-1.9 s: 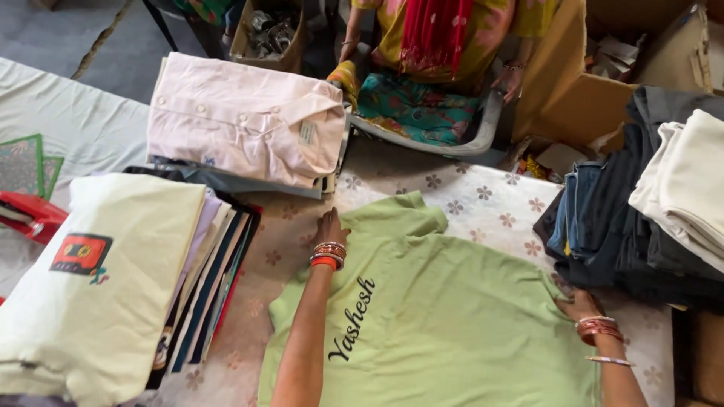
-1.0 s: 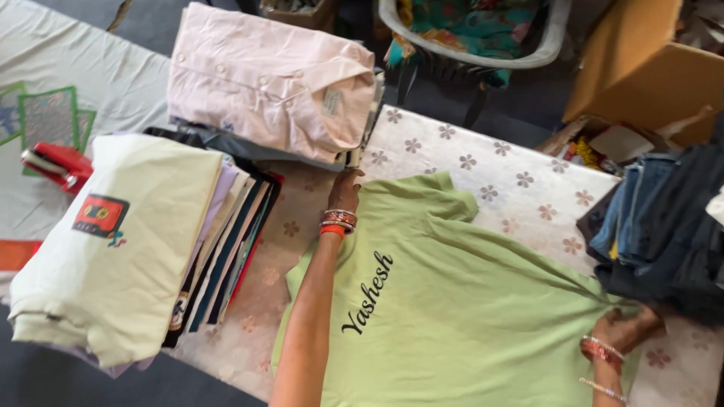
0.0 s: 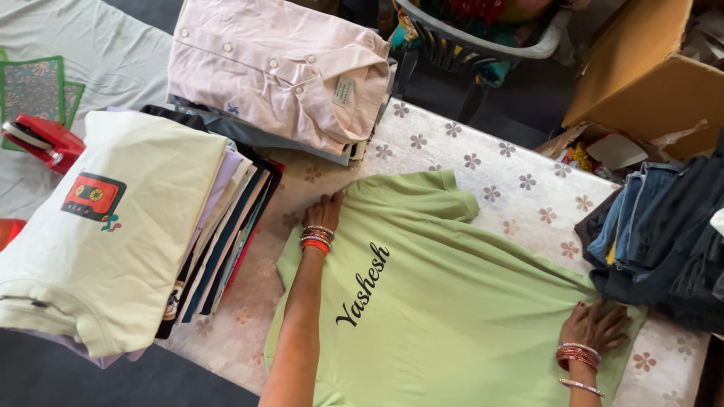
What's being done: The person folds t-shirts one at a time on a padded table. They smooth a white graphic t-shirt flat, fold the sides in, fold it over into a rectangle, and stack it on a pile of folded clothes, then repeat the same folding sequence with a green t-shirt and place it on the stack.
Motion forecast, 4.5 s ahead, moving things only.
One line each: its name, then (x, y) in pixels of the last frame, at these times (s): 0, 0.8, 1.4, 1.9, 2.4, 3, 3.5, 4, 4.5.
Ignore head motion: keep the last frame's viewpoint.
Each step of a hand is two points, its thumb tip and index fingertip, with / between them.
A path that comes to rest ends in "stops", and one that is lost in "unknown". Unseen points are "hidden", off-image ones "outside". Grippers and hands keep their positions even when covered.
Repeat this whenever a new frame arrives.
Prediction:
light green t-shirt: (443, 317) (448, 318) (458, 324) (457, 325) (452, 322) (450, 321) (451, 317) (460, 330) (459, 325)
left hand: (334, 202)/(333, 198) (359, 255)/(350, 226) (423, 197)/(423, 162) (418, 181)/(417, 168) (395, 195)/(390, 169) (425, 255)/(427, 223) (331, 299)/(318, 270) (384, 363)/(378, 327) (285, 339)/(262, 316)
right hand: (582, 301)/(606, 293) (584, 300)/(606, 293) (574, 269)/(588, 253) (546, 262)/(554, 255) (611, 301)/(638, 292) (549, 311)/(578, 302) outside (445, 403)/(479, 387) outside

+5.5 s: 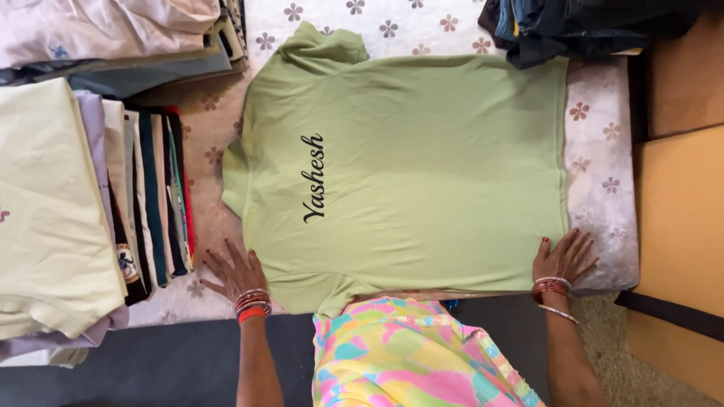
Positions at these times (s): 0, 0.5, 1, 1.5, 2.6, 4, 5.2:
light green t-shirt: (402, 175) (403, 183) (407, 178) (409, 174) (407, 171) (418, 144) (409, 146)
left hand: (256, 251)/(228, 236) (363, 201)/(351, 174) (304, 185)/(286, 163) (276, 281)/(247, 276) (294, 308)/(302, 304) (249, 191)/(243, 199) (259, 213)/(246, 199)
right hand: (544, 237)/(579, 226) (451, 184)/(465, 156) (558, 171)/(595, 167) (520, 258)/(556, 237) (535, 287)/(538, 268) (553, 172)/(566, 167) (553, 214)/(570, 207)

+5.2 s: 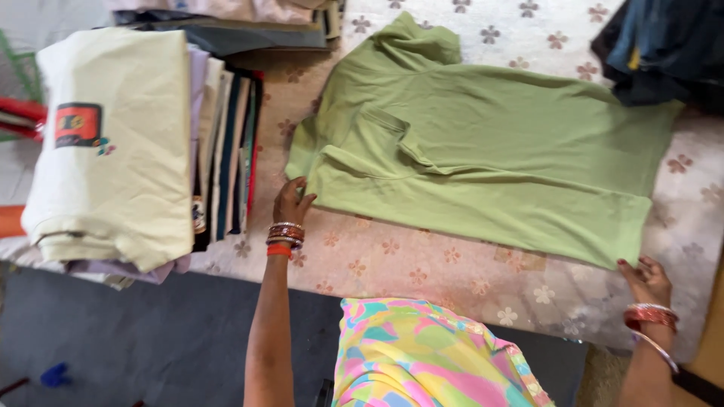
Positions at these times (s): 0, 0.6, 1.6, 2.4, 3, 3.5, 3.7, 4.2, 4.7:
light green t-shirt: (475, 158) (479, 148) (442, 193) (447, 198) (438, 193) (444, 204) (444, 211) stops
left hand: (313, 195)/(304, 179) (298, 186)/(300, 182) (278, 246)/(271, 234) (296, 243)/(284, 223) (370, 255)/(371, 226) (373, 251)/(371, 238) (363, 241)/(369, 238) (317, 229)/(348, 232) (306, 195)/(326, 214)
right hand: (616, 259)/(637, 256) (630, 253)/(625, 253) (592, 291)/(592, 292) (575, 280)/(605, 273) (554, 243)/(590, 228) (491, 219)/(510, 203) (382, 223)/(394, 194) (375, 228)/(366, 221) (382, 266)/(373, 263)

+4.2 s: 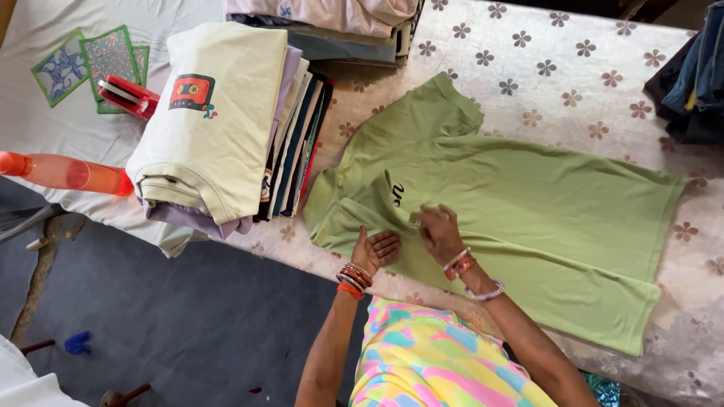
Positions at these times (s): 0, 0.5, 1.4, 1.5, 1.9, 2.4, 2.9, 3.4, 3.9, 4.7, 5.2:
light green t-shirt: (486, 220) (487, 221) (488, 218) (488, 218) (483, 218) (484, 217) (486, 214) (487, 208) (482, 209) (475, 216) (469, 213)
left hand: (363, 225)/(390, 234) (360, 190)/(372, 213) (369, 227)/(367, 221) (370, 216)/(368, 214) (370, 201)/(369, 189) (364, 219)/(358, 196) (372, 201)/(370, 179) (388, 203)/(388, 173) (401, 217)/(394, 191) (390, 124)/(403, 84) (421, 110)/(434, 81)
right hand: (421, 228)/(414, 219) (423, 265)/(415, 260) (429, 265)/(418, 257) (430, 260)/(420, 253) (429, 254)/(422, 245) (434, 258)/(420, 248) (406, 264)/(403, 234) (437, 273)/(443, 239) (607, 268)/(646, 259) (602, 180)/(605, 148) (594, 177)/(603, 150)

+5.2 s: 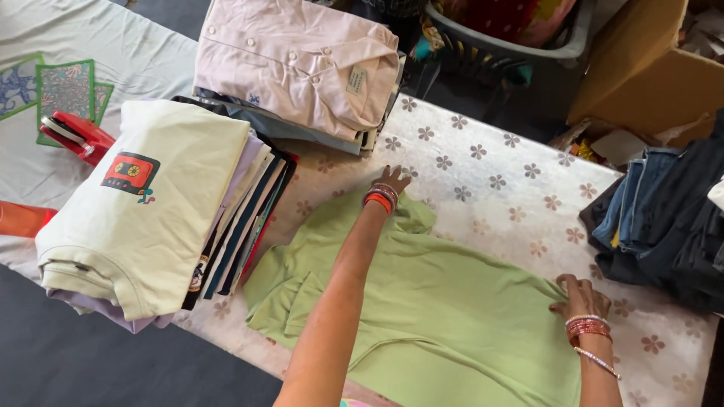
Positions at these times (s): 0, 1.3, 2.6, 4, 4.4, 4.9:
light green t-shirt: (428, 320) (425, 345) (429, 372) (426, 367) (421, 363) (422, 357)
left hand: (393, 204)/(409, 178) (321, 288)/(333, 271) (322, 233)/(308, 230) (301, 253)/(303, 240) (305, 256)/(306, 242) (308, 244)/(311, 229)
right hand: (550, 306)/(560, 280) (590, 372)/(578, 364) (334, 366)/(321, 339) (322, 394)/(318, 381) (443, 345)/(461, 321) (558, 358)/(580, 347)

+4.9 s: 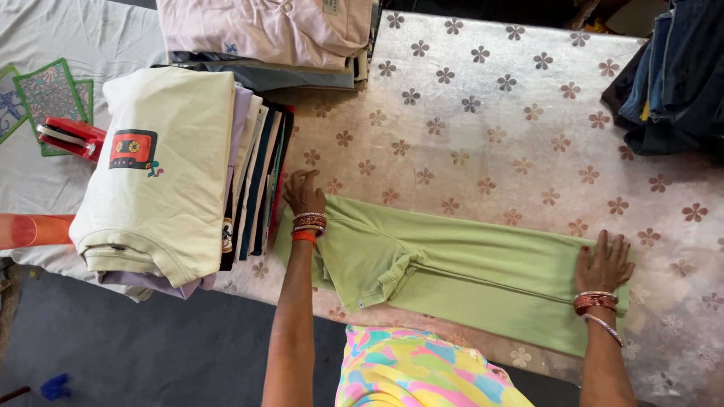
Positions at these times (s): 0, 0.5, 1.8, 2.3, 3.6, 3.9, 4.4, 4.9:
left hand: (317, 191)/(316, 175) (317, 185)/(314, 185) (341, 215)/(331, 192) (324, 205)/(322, 182) (377, 238)/(369, 212) (370, 238)/(351, 210) (358, 214)/(343, 197) (359, 265)/(359, 263)
right hand: (585, 245)/(607, 230) (606, 244)/(615, 246) (431, 266)/(416, 247) (401, 273)/(397, 272) (378, 249)/(379, 219) (377, 251)/(379, 221) (380, 259)/(377, 232) (390, 268)/(384, 243)

